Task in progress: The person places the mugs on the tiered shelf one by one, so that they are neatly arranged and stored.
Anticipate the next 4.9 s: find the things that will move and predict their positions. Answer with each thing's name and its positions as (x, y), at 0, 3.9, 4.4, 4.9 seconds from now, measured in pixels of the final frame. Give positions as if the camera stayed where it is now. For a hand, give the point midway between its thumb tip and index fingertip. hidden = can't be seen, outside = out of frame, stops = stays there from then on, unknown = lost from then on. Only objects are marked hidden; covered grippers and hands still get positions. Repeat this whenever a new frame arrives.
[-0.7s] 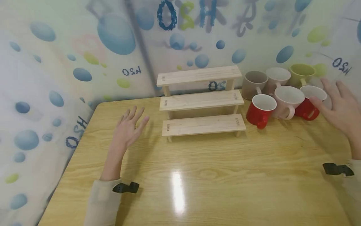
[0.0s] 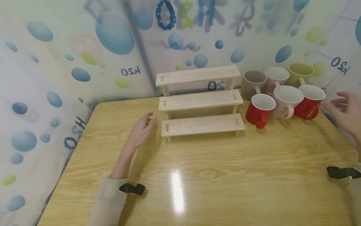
red mug with white interior: (309, 102) hidden (233, 63) (198, 62)
left hand: (151, 114) (164, 121) stops

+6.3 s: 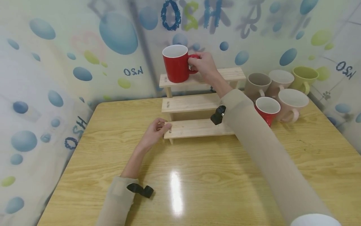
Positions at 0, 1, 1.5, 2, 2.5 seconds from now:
right hand: (188, 61) (189, 59) (202, 59) (220, 60) (242, 61)

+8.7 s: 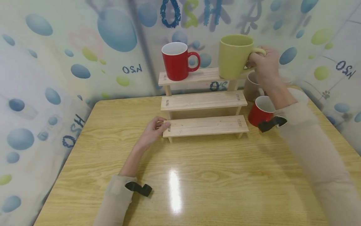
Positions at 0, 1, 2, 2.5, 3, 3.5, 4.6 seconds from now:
yellow-green mug: (235, 57) (223, 55) stops
right hand: (251, 58) (238, 55) (251, 48) (276, 53) (302, 65) (313, 83) (293, 116)

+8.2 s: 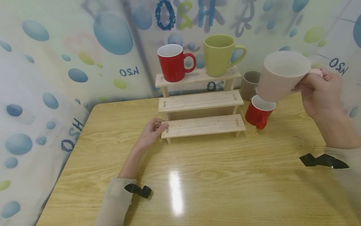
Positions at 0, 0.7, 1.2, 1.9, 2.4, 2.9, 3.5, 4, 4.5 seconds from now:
pale pink mug: (281, 75) (231, 88) (202, 94) (185, 92) (178, 91) stops
right hand: (300, 80) (247, 86) (218, 92) (199, 91) (192, 89) (191, 89) (190, 88) (205, 89) (226, 87)

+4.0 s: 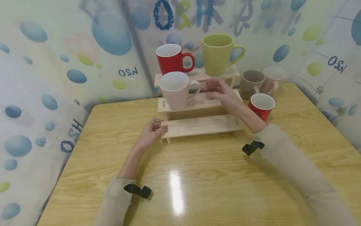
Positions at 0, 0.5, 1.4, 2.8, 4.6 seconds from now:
right hand: (204, 88) (225, 86) (281, 80) (268, 87) unknown

